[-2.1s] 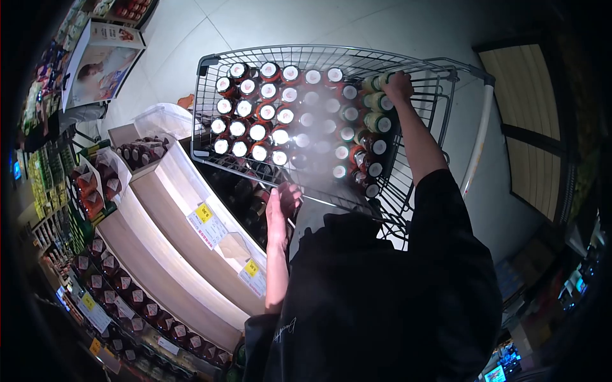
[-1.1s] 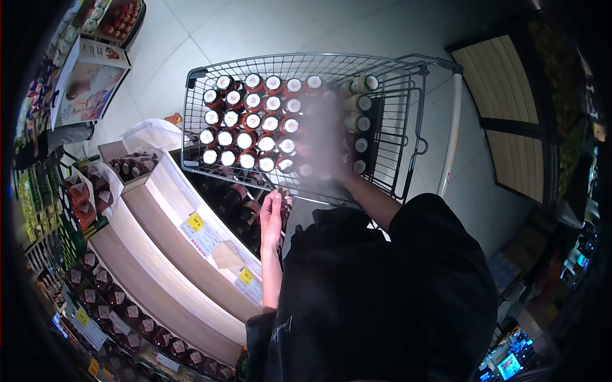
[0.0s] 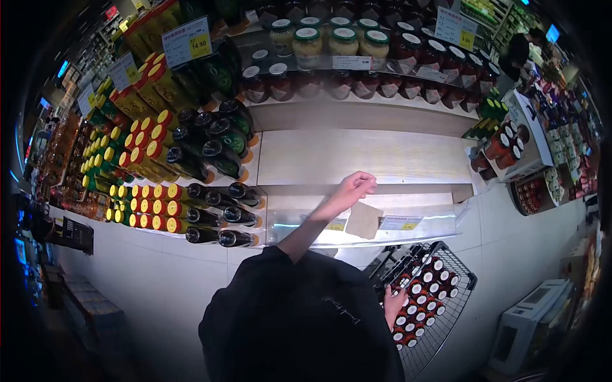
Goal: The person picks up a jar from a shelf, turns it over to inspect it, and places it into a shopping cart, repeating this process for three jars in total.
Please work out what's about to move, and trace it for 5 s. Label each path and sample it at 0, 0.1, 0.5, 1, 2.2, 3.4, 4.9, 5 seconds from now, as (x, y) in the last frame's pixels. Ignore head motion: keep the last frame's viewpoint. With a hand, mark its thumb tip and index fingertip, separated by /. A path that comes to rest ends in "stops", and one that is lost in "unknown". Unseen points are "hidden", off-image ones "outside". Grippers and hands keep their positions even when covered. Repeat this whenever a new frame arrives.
green-lidded jar of pale garlic paste: (281, 37) (281, 37) (281, 37) (283, 38) (310, 60) (405, 249) (392, 256) (390, 256)
left hand: (374, 181)/(374, 181) (359, 172)/(361, 170) (302, 90)/(308, 87) (283, 17)/(276, 16) (305, 34)/(305, 31) (405, 259)/(411, 225) (373, 263)/(411, 236) (370, 262)/(406, 237)
right hand: (388, 286)/(397, 288) (388, 284)/(397, 287) (389, 284)/(395, 287) (390, 285)/(394, 288) (401, 271)/(405, 276) (434, 248)/(414, 229) (427, 246)/(402, 224) (424, 247)/(401, 226)

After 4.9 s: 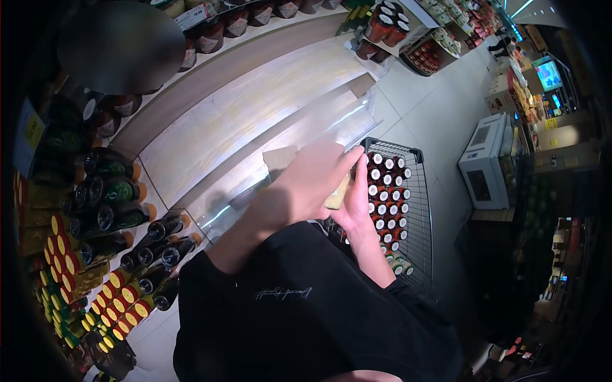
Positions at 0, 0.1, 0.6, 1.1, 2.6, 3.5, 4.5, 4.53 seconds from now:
green-lidded jar of pale garlic paste: (337, 186) (336, 187) (352, 167) (315, 176) (384, 239) (415, 260) (378, 261) (379, 260)
left hand: (327, 210)/(346, 160) (323, 211)/(341, 164) (346, 207)/(346, 134) (325, 211)/(313, 150) (343, 256)/(381, 234) (372, 257)/(391, 239) (381, 256)/(386, 240) (382, 256)/(387, 241)
right hand: (366, 157)/(326, 151) (364, 160)/(326, 153) (385, 170)/(344, 152) (344, 175)/(324, 171) (358, 235)/(354, 229) (394, 258)/(400, 262) (354, 262)/(363, 257) (355, 261)/(364, 256)

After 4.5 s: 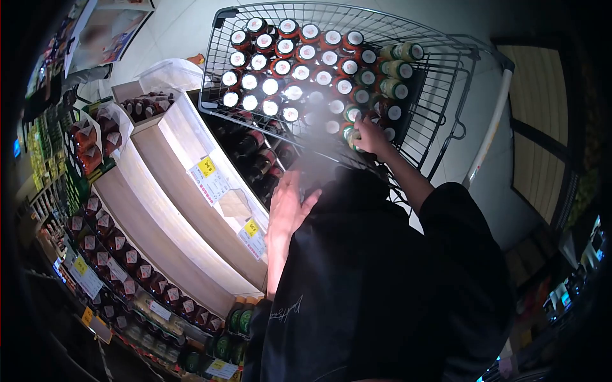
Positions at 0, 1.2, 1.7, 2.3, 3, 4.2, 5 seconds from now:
green-lidded jar of pale garlic paste: (355, 137) (348, 165) stops
green-lidded jar of pale garlic paste: hidden (175, 327) (175, 327) (175, 327) (174, 327) (182, 285) (204, 252)
left hand: (319, 191)/(303, 167) (246, 234)/(228, 230) (203, 293)/(195, 296) (179, 338)/(177, 342) (172, 336)/(173, 341) (167, 308)/(161, 300) (162, 278)/(165, 260)
right hand: (355, 141)/(355, 124) (285, 157)/(277, 138) (269, 161)/(268, 145) (284, 151)/(287, 140) (285, 150)/(289, 140) (206, 249)/(210, 245) (194, 270)/(195, 271)

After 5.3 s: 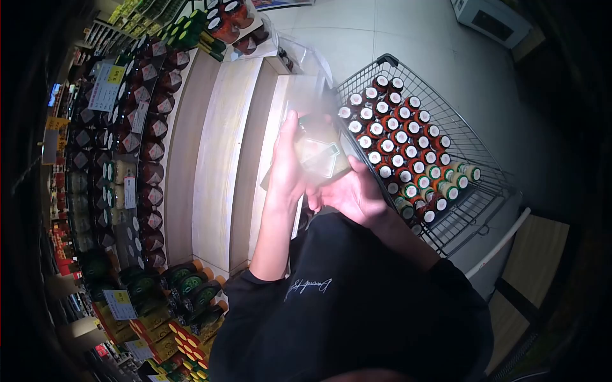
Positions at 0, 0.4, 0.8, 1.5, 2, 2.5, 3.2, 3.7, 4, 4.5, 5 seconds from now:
green-lidded jar of pale garlic paste: (320, 151) (351, 144) (367, 145) (371, 142) (361, 145) (369, 158) (397, 172) (390, 221) (391, 221) (422, 190) (417, 192)
left hand: (289, 112)/(316, 118) (325, 103)/(350, 112) (348, 104)/(366, 114) (358, 100)/(374, 109) (336, 100)/(366, 106) (336, 108)/(385, 114) (365, 117)/(413, 127) (398, 196)/(400, 203) (394, 193)/(397, 213) (385, 193)/(388, 187) (380, 198)/(383, 188)
right hand: (354, 154)/(310, 156) (386, 162)/(337, 178) (398, 163)/(351, 189) (401, 162)/(357, 187) (358, 179)/(386, 140) (366, 190)/(403, 152) (390, 198)/(437, 159) (403, 218)/(412, 195) (403, 233)/(405, 209) (415, 198)/(427, 184) (417, 205)/(422, 190)

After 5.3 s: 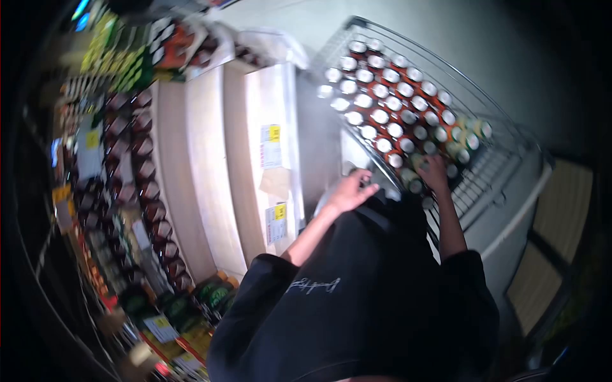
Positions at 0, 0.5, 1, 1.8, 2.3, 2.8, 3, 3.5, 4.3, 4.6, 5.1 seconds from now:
green-lidded jar of pale garlic paste: hidden (134, 258) (134, 258) (137, 254) (127, 276) (152, 266) (176, 239) (212, 227) (216, 235) stops
left hand: (376, 188)/(368, 176) (339, 188)/(329, 173) (182, 224)/(176, 221) (130, 252)/(125, 259) (119, 274)/(119, 282) (137, 276)/(135, 266) (158, 246)/(158, 237) (182, 226)/(186, 214) (186, 235)/(192, 226) (186, 236)/(191, 228) (181, 246)/(184, 228)
right hand: (419, 170)/(425, 159) (377, 152)/(380, 145) (338, 166)/(340, 156) (339, 189)/(340, 181) (320, 184)/(321, 177) (267, 210)/(265, 203) (241, 226)/(238, 215) (204, 229)/(209, 240) (214, 234)/(221, 265) (215, 235)/(224, 266) (231, 254)/(223, 237)

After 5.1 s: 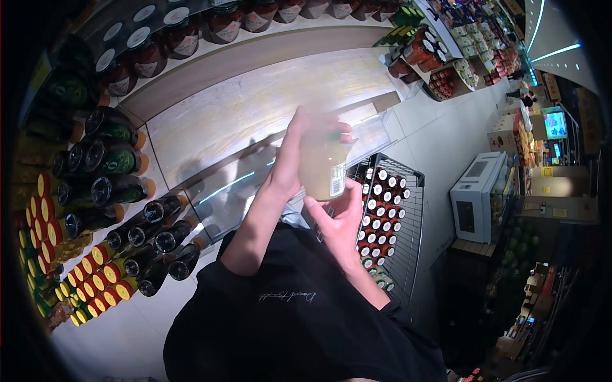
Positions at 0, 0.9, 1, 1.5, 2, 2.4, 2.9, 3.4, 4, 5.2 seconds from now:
green-lidded jar of pale garlic paste: (323, 164) (317, 162) (319, 161) (318, 164) (321, 167) (332, 170) (372, 199) (388, 239) (377, 267) (368, 270)
left hand: (298, 108)/(337, 117) (285, 109)/(333, 121) (287, 111)/(335, 123) (289, 114)/(333, 125) (293, 116)/(334, 128) (307, 117)/(341, 131) (376, 163)/(372, 165) (398, 231)/(397, 220) (397, 253)/(389, 250) (393, 256)/(387, 249)
right hand: (310, 199)/(332, 180) (306, 201)/(350, 177) (309, 200)/(352, 180) (311, 201)/(343, 189) (315, 201)/(349, 187) (327, 195)/(356, 174) (387, 196)/(368, 185) (374, 234)/(379, 224) (374, 264)/(381, 272) (368, 268)/(371, 271)

